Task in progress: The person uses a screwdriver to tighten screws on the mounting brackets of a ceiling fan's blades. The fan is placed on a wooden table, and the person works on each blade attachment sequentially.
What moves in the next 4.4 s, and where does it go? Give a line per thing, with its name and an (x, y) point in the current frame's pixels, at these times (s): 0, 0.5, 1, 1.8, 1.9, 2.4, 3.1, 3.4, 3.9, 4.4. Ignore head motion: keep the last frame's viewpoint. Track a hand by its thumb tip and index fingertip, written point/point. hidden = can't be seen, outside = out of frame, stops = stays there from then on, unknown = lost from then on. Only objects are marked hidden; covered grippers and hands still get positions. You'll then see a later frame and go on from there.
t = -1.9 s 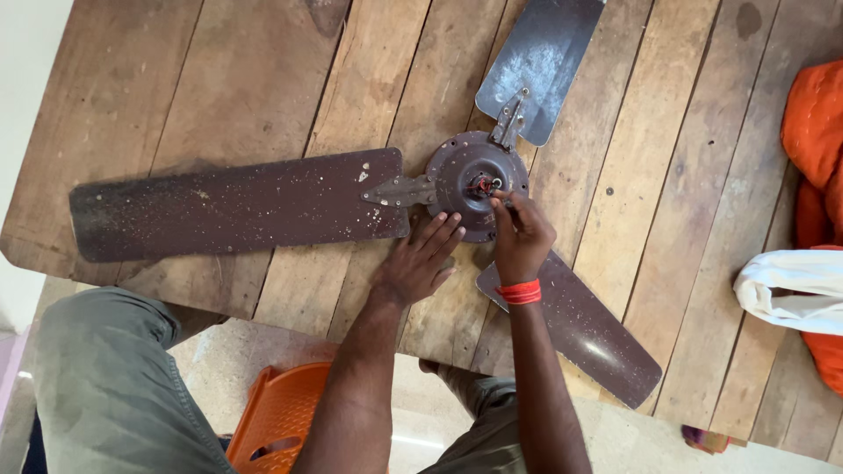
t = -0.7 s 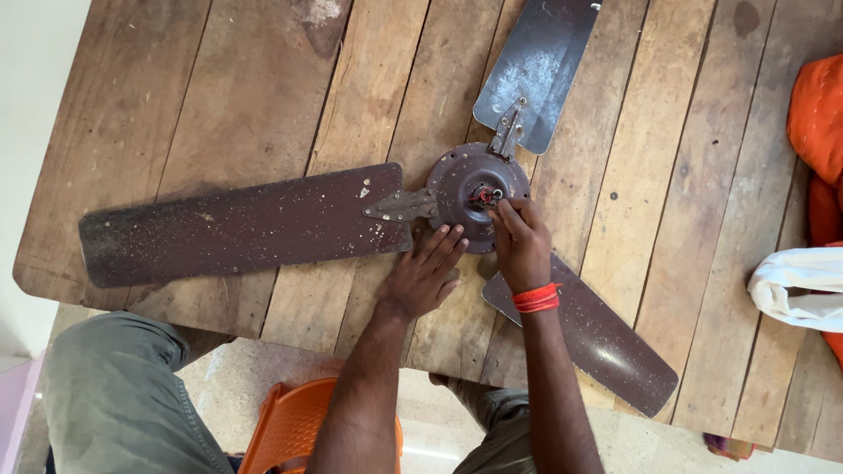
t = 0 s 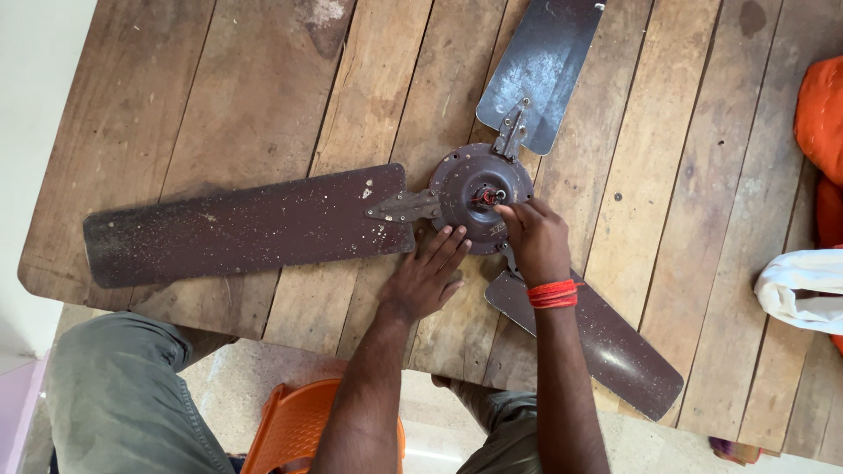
right hand: (499, 207)/(509, 210) (490, 203)/(496, 205) (493, 210)/(504, 229) (499, 212)/(504, 206) (497, 212)/(502, 206) (499, 208)/(505, 204) (499, 196)/(502, 229) (497, 205)/(493, 225) (483, 218)/(493, 224) (502, 214)/(511, 205)

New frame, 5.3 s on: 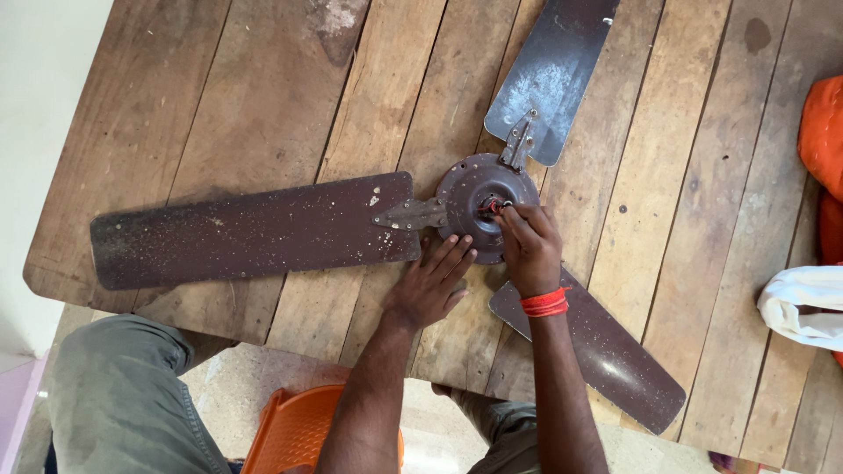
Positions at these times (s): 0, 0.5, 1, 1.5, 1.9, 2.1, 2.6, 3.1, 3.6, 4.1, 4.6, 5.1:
small thin screwdriver: (504, 216) (503, 217) (510, 214) (512, 216) (513, 211) (513, 211) (503, 213) (495, 218) (504, 222) (567, 254) (547, 258) (543, 256)
right hand: (500, 217)/(504, 207) (496, 218)/(502, 208) (506, 217)/(499, 209) (499, 213)/(507, 208) (505, 214)/(505, 203) (506, 211)/(503, 205) (495, 213)/(500, 203) (485, 221)/(490, 208) (496, 219)/(506, 213) (566, 253)/(577, 257) (557, 261)/(560, 254) (548, 261)/(553, 256)

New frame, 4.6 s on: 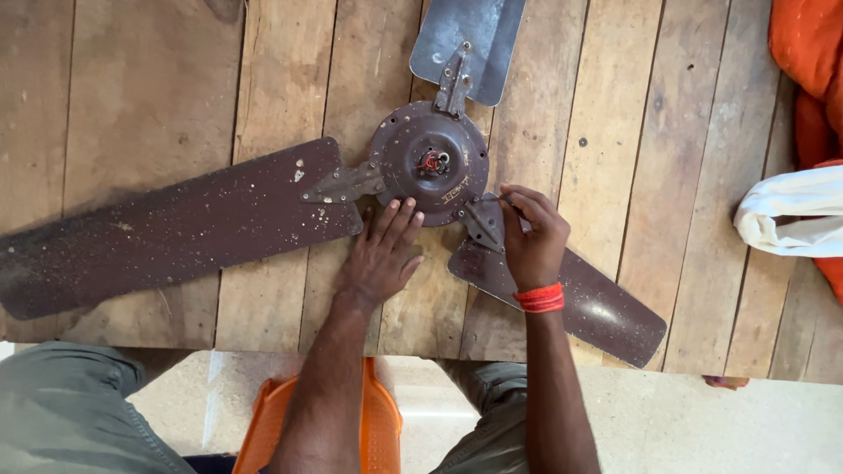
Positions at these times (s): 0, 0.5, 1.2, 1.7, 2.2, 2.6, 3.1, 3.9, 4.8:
small thin screwdriver: (494, 199) (490, 197) (489, 198) (485, 197) (492, 192) (491, 194) (490, 204) (497, 239) (483, 221)
right hand: (505, 200)/(507, 192) (496, 202)/(500, 196) (492, 202)/(497, 196) (491, 197)/(493, 188) (484, 190)/(486, 192) (505, 189)/(495, 181) (478, 203)/(487, 197) (495, 241)/(501, 239) (482, 222)/(490, 220)

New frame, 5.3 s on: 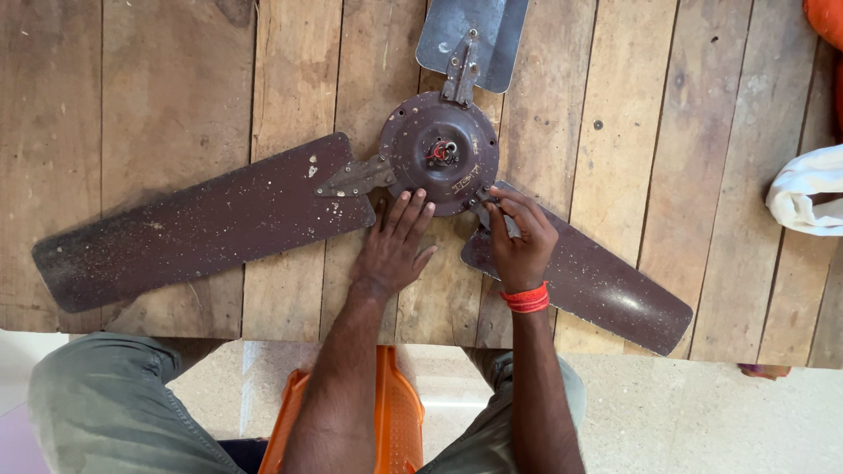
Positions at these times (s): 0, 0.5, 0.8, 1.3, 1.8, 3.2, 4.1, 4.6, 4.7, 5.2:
small thin screwdriver: (494, 201) (489, 201) (487, 207) (491, 202) (490, 210) (602, 210) (560, 202) (556, 199) (557, 198) (565, 202)
right hand: (493, 204)/(498, 202) (484, 204)/(489, 200) (476, 206)/(488, 197) (488, 200)/(486, 189) (478, 206)/(491, 199) (628, 197)/(631, 190) (546, 195)/(557, 196) (543, 193)/(556, 195) (544, 192)/(556, 194) (551, 195)/(562, 193)

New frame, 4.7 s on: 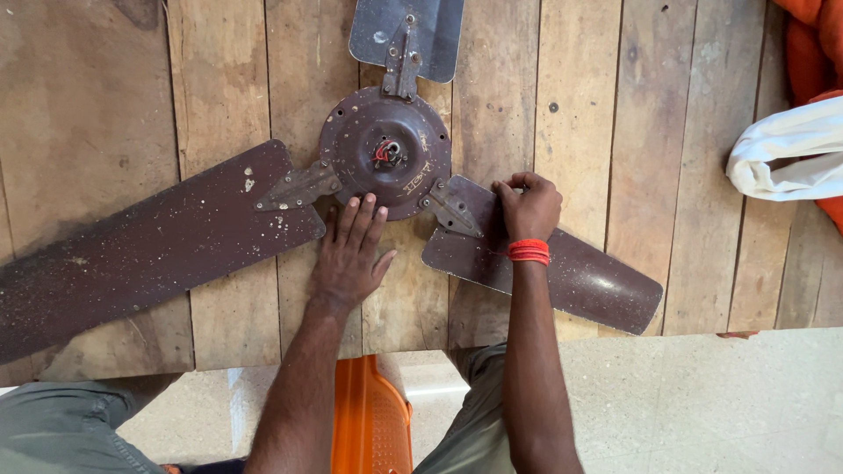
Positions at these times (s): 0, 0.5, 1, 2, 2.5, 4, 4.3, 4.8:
small thin screwdriver: (511, 188) (520, 191) (521, 206) (509, 241) (513, 240) (526, 195) (523, 191) (533, 201)
left hand: (396, 257)/(383, 209) (397, 256)/(383, 209) (397, 255)/(384, 208) (434, 263)/(425, 242) (437, 249)/(432, 235) (421, 253)/(415, 232) (411, 264)/(403, 236) (408, 272)/(390, 238)
right hand: (498, 184)/(510, 184) (505, 186)/(516, 183) (527, 175)/(535, 179) (519, 209)/(520, 203) (513, 211)/(522, 205) (515, 187)/(518, 184) (514, 183)/(519, 184) (533, 198)/(529, 182)

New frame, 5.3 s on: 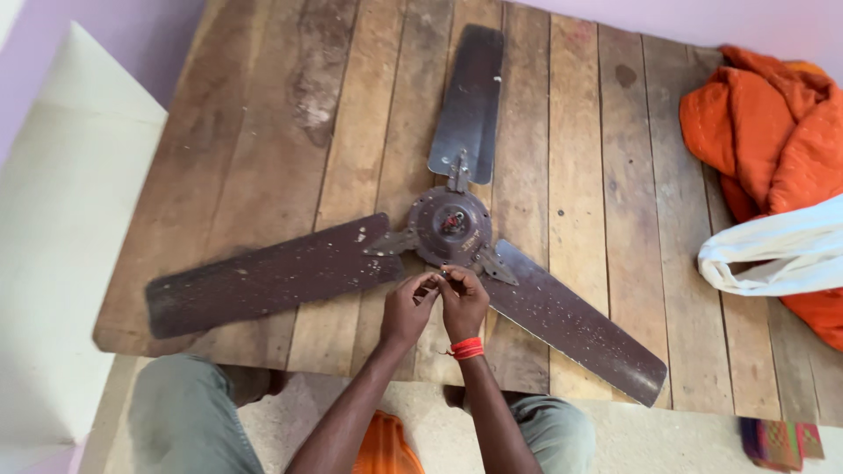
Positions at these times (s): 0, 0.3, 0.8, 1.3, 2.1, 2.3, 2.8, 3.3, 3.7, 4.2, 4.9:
small thin screwdriver: (441, 276) (417, 282) (386, 262) (399, 231) hidden hidden hidden (401, 227) (407, 237) (402, 228) (394, 230)
left hand: (438, 288)/(434, 273) (418, 293)/(413, 282) (395, 266)/(390, 262) (407, 231)/(407, 217) (410, 229)/(416, 220) (405, 233)/(416, 220) (415, 236)/(420, 222) (409, 233)/(409, 225) (420, 237)/(417, 226) (402, 237)/(411, 226) (410, 229)/(407, 220)
right hand: (440, 277)/(447, 272) (417, 283)/(423, 277) (408, 296)/(414, 296) (406, 292)/(414, 285) (404, 288)/(412, 278) (404, 287)/(412, 277) (402, 289)/(411, 276) (401, 289)/(409, 277) (400, 288)/(413, 268) (401, 288)/(409, 275) (400, 286)/(408, 276)

